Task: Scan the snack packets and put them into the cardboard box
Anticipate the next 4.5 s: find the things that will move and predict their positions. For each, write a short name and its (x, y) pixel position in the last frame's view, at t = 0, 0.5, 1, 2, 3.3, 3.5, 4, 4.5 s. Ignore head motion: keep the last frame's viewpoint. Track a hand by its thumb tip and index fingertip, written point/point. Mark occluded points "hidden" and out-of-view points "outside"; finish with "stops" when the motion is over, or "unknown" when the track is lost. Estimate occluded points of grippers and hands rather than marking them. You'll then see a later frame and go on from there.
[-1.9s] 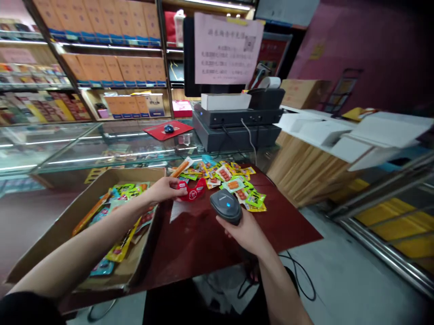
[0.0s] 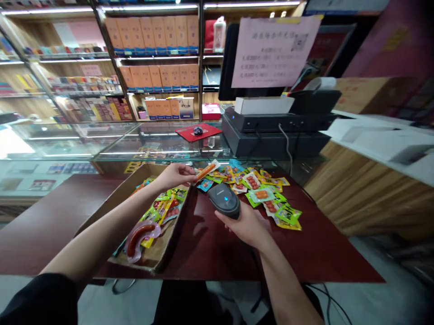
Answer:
gray barcode scanner: (224, 200) (268, 206) (246, 208) (224, 208) (254, 205) (269, 208) (272, 211) (227, 206)
long orange sausage stick packet: (207, 170) (214, 170) (213, 198) (201, 210) (167, 232) stops
yellow snack packet: hidden hidden hidden hidden (226, 180) (228, 181) (225, 179) (201, 186)
left hand: (199, 178)/(194, 177) (210, 176)/(211, 173) (221, 197)/(216, 194) (209, 213)/(201, 206) (216, 190)/(215, 186) (221, 186)/(225, 182) (227, 185)/(225, 185) (203, 191)/(204, 187)
right hand: (217, 212)/(218, 201) (260, 214)/(260, 203) (237, 219)/(237, 210) (214, 223)/(216, 210) (246, 216)/(246, 205) (262, 217)/(259, 207) (263, 219)/(261, 207) (220, 218)/(220, 208)

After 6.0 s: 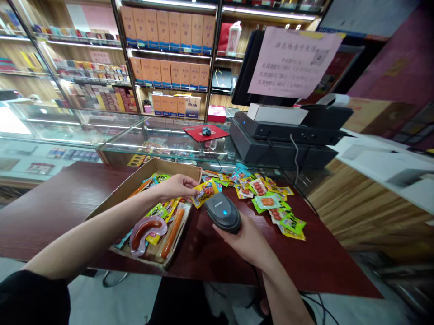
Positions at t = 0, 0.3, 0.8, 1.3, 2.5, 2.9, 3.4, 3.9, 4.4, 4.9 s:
gray barcode scanner: (223, 212) (223, 212) (220, 212) (218, 216) (331, 253) (290, 238) (224, 219) (216, 213) (217, 215) (252, 219)
green snack packet: (268, 202) (268, 202) (268, 202) (268, 202) (271, 203) (247, 195) (209, 186) (205, 186) (186, 173) hidden
left hand: (202, 195)/(203, 193) (200, 194)/(202, 193) (200, 193)/(201, 194) (203, 192)/(201, 189) (272, 210)/(275, 203) (256, 200)/(251, 198) (211, 189)/(205, 181) (205, 189)/(201, 184) (188, 175)/(183, 172) (227, 181)/(219, 180)
right hand: (216, 225)/(215, 215) (215, 225)/(215, 215) (213, 225)/(214, 215) (211, 230)/(209, 217) (322, 260)/(319, 246) (283, 248)/(279, 229) (216, 232)/(216, 215) (210, 226)/(210, 215) (210, 229)/(210, 215) (247, 233)/(246, 218)

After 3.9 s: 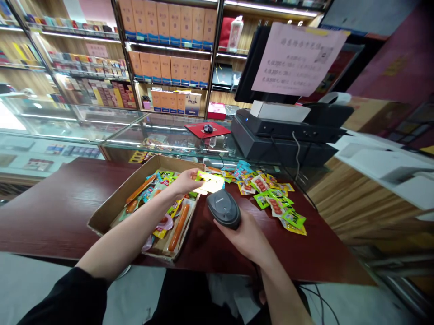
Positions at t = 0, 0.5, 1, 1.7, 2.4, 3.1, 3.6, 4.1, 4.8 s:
gray barcode scanner: (223, 208) (225, 210) (259, 214) (340, 246) (313, 235) (242, 214) (220, 214) (215, 214) (308, 237)
green snack packet: (210, 182) (192, 169) hidden hidden hidden (161, 208) stops
green snack packet: (294, 218) (294, 218) (294, 218) (297, 215) (287, 206) (222, 187) (196, 185) (181, 200) hidden
left hand: (212, 185)/(207, 180) (195, 170)/(190, 168) (234, 177)/(225, 176) (300, 215)/(298, 209) (285, 210)/(279, 203) (224, 190)/(219, 184) (197, 183)/(192, 181) (190, 182)/(185, 184) (295, 217)/(286, 214)
right hand: (218, 220)/(217, 209) (218, 223)/(217, 210) (254, 227)/(252, 212) (332, 251)/(329, 240) (305, 242)/(304, 230) (235, 226)/(235, 209) (214, 226)/(214, 210) (211, 228)/(208, 213) (300, 244)/(299, 231)

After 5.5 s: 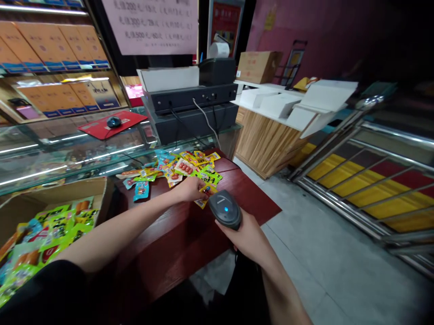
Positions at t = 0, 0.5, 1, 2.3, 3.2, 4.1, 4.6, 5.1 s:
gray barcode scanner: (224, 209) (151, 232) (85, 265) (210, 198) (182, 210) (63, 278) (62, 281) (140, 235)
yellow snack packet: (205, 195) (124, 197) (45, 227) hidden hidden hidden hidden hidden
green snack packet: hidden (187, 186) (187, 186) (191, 184) (164, 182) (73, 219) (63, 267) (63, 267)
left hand: (206, 196)/(200, 196) (129, 201)/(131, 194) (47, 225)/(61, 217) (198, 178)/(196, 174) (162, 188)/(160, 178) (34, 244)/(44, 229) outside/(18, 233) (111, 211)/(115, 202)
right hand: (219, 220)/(220, 206) (145, 251)/(146, 229) (81, 290)/(78, 268) (207, 209)/(205, 196) (178, 224)/(175, 206) (63, 303)/(51, 280) (60, 308)/(50, 282) (137, 256)/(134, 239)

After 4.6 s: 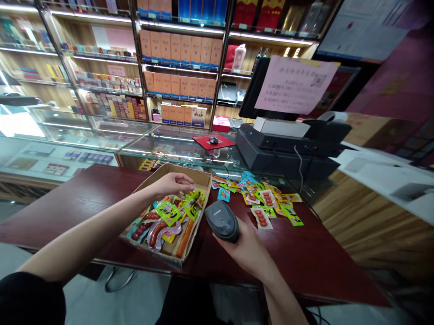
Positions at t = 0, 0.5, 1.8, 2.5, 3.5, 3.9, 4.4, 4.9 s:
gray barcode scanner: (222, 221) (257, 224) (291, 236) (234, 220) (240, 222) (241, 223) (255, 224) (295, 230)
yellow snack packet: (262, 218) (262, 218) (251, 205) (216, 193) (218, 192) (218, 192) (230, 193) (260, 207)
left hand: (196, 189)/(193, 185) (240, 199)/(234, 195) (258, 212)/(255, 202) (213, 192)/(211, 190) (220, 200)/(215, 193) (221, 199)/(215, 193) (236, 200)/(230, 194) (269, 213)/(261, 207)
right hand: (219, 234)/(215, 218) (254, 236)/(251, 225) (287, 246)/(282, 230) (230, 233)/(227, 217) (235, 234)/(233, 217) (233, 233)/(232, 218) (250, 235)/(246, 217) (288, 236)/(285, 223)

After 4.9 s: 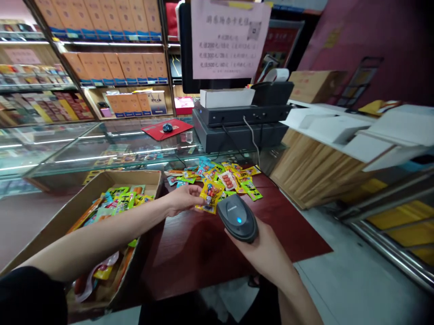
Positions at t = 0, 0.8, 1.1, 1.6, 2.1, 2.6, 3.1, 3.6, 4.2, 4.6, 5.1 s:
gray barcode scanner: (237, 218) (222, 221) (198, 222) (167, 220) (148, 231) (144, 230) (171, 233) (264, 231) (271, 239) (236, 234) (168, 226)
yellow snack packet: (210, 196) (132, 202) (172, 191) (163, 189) (157, 190) (153, 191) (119, 207) (119, 207) (119, 207) (119, 207) hidden
green snack packet: (225, 197) (225, 197) (225, 197) (225, 197) (225, 197) (225, 197) (225, 197) (226, 197) (228, 210) (214, 205) (161, 188)
left hand: (212, 205)/(207, 199) (133, 211)/(130, 206) (162, 205)/(160, 199) (143, 204)/(142, 198) (135, 204)/(132, 199) (129, 208)/(129, 201) (107, 195)/(110, 191) (226, 206)/(229, 194) (225, 217)/(228, 201) (208, 204)/(204, 200) (144, 192)/(135, 190)
right hand: (230, 228)/(228, 212) (216, 238)/(213, 218) (194, 239)/(191, 217) (164, 238)/(161, 224) (138, 251)/(140, 224) (133, 251)/(135, 226) (163, 256)/(160, 224) (258, 244)/(253, 224) (262, 249)/(259, 234) (225, 247)/(225, 232) (155, 244)/(159, 227)

